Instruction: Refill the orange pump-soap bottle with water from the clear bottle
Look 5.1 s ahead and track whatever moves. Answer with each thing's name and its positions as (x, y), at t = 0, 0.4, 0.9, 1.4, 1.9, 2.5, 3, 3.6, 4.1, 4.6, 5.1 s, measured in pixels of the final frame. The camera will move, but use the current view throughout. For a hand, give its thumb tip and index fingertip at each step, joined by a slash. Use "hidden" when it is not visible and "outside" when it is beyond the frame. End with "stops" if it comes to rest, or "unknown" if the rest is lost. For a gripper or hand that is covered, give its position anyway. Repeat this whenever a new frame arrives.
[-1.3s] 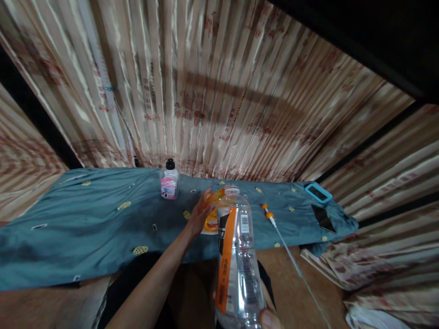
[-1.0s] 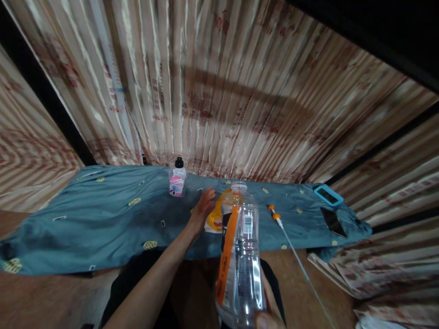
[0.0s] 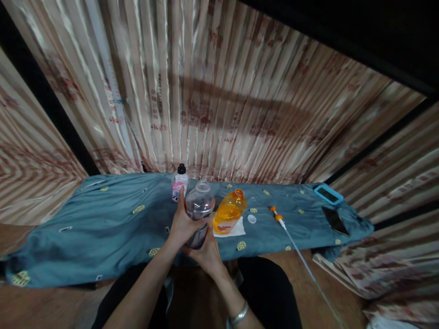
orange pump head with tube: (279, 218) (279, 218) (279, 218) (279, 218) (279, 218) (280, 219) (289, 220) outside (359, 208) (251, 183) (242, 190)
left hand: (208, 217)/(184, 187) (205, 212)/(178, 183) (202, 220)/(173, 192) (201, 232)/(167, 206) (205, 238)/(171, 216) (225, 242)/(209, 214) (232, 220)/(212, 195) (233, 220)/(215, 196) stops
right hand: (186, 249)/(208, 217) (222, 253)/(232, 232) (254, 229)/(262, 220) (246, 220)/(256, 211) (248, 220)/(253, 213) (277, 223)/(284, 219) (293, 224)/(291, 224) (375, 233)/(436, 232) (323, 205)/(343, 198) (242, 191)/(245, 184) (236, 197)/(237, 191)

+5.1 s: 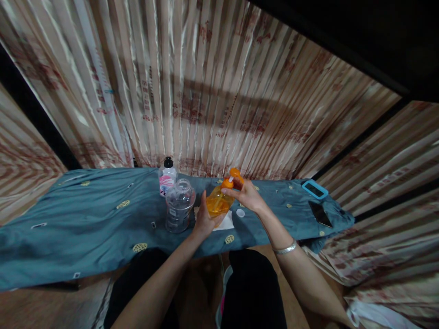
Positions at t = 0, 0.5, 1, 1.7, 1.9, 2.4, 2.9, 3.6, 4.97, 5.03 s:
left hand: (223, 215)/(205, 191) (223, 213)/(205, 191) (222, 215)/(206, 192) (222, 215)/(207, 193) (222, 215)/(207, 192) (223, 215)/(207, 193) (223, 215)/(208, 192) (222, 215)/(208, 193) (223, 215)/(213, 197) (223, 214)/(213, 197)
right hand: (222, 190)/(225, 185) (221, 188)/(223, 187) (222, 188)/(224, 184) (222, 192)/(223, 182) (222, 189)/(225, 184) (220, 189)/(227, 185) (219, 190)/(227, 184) (222, 188)/(222, 186) (225, 220)/(225, 210) (225, 220)/(224, 213)

